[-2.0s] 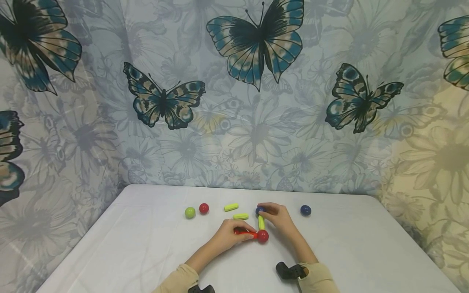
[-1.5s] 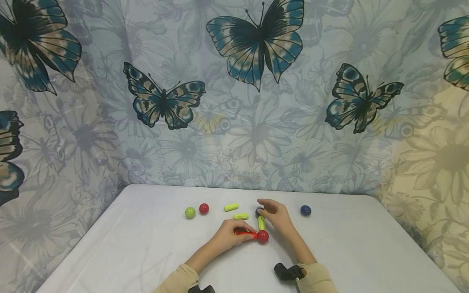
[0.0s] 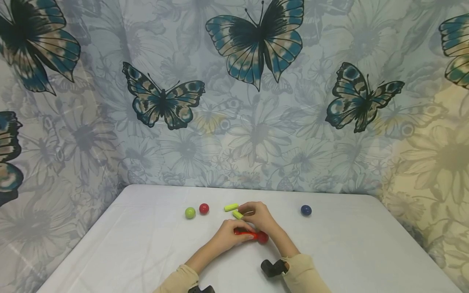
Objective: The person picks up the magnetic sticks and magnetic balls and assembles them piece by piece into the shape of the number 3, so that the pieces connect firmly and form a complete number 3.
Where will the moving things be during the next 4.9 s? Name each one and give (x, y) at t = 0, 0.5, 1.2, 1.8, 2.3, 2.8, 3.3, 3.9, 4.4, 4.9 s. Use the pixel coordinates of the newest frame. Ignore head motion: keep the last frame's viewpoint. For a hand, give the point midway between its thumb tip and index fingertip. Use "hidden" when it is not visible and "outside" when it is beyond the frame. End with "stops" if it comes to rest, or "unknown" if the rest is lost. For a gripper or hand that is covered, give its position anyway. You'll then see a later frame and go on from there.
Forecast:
yellow-green magnetic stick: (239, 215) (239, 215) (238, 210) (252, 195) (258, 198) stops
right hand: (246, 215) (245, 215) (248, 211) (261, 197) (269, 200) (269, 201) (270, 202) (268, 202) (273, 200) (281, 195)

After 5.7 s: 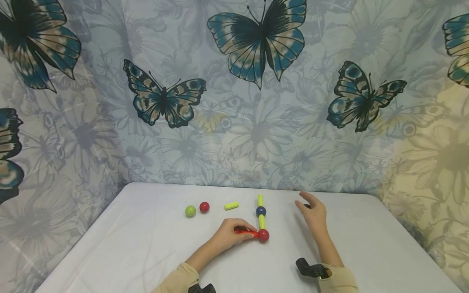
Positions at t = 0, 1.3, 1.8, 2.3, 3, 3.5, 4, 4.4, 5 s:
dark blue magnetic ball: hidden (304, 207) (293, 203) (280, 198) (268, 193) (265, 191) (263, 189) stops
right hand: (306, 197) (311, 206) (300, 202) (286, 197) (276, 193) (274, 190) (272, 189) stops

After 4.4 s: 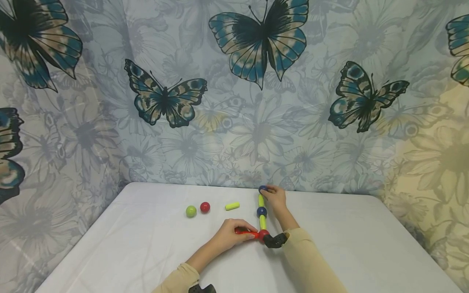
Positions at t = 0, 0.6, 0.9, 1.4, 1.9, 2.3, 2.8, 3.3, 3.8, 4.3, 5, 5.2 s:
left hand: (263, 234) (262, 235) (262, 234) (262, 234) (263, 235) (262, 235) (263, 234) (261, 230) (249, 214) (237, 208) stops
right hand: (271, 189) (269, 190) (270, 191) (269, 192) (271, 193) (272, 200) (269, 210) stops

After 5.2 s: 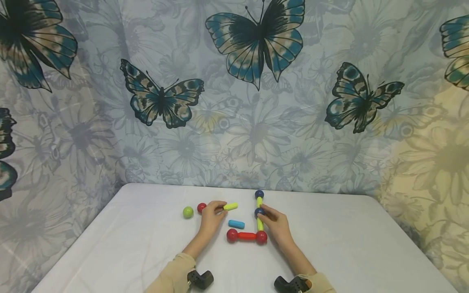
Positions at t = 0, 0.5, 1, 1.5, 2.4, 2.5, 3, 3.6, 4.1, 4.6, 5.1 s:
yellow-green magnetic stick: (231, 206) (233, 207) (235, 203) (240, 199) (246, 195) stops
left hand: (232, 209) (236, 209) (239, 205) (244, 201) (250, 196) (251, 196) (252, 195) (250, 194) (239, 192) (223, 198) (213, 202)

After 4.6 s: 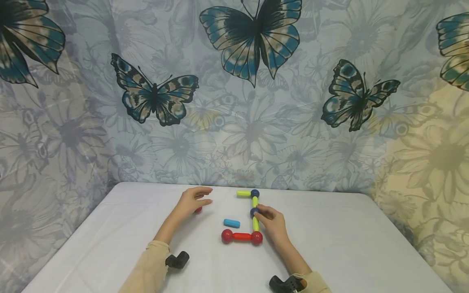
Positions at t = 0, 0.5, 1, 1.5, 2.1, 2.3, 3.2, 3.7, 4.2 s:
red magnetic ball: (198, 209) (198, 209) (197, 207) (197, 207) (203, 203) (206, 200) (225, 194) (228, 194) (231, 193)
left hand: (218, 197) (208, 201) (206, 204) (205, 204) (211, 202) (214, 199) (232, 192) (235, 192) (239, 192)

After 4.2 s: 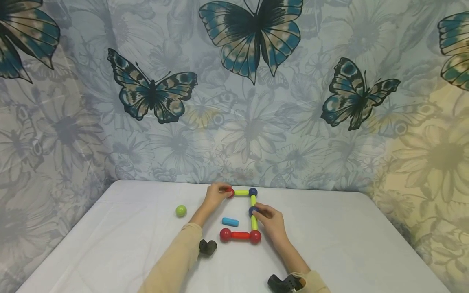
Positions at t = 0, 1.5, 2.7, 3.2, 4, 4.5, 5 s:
light blue magnetic stick: (230, 221) (231, 222) (235, 212) (239, 210) stops
left hand: (237, 190) (236, 219) (240, 213) (244, 211) (247, 210) (247, 208) (240, 204)

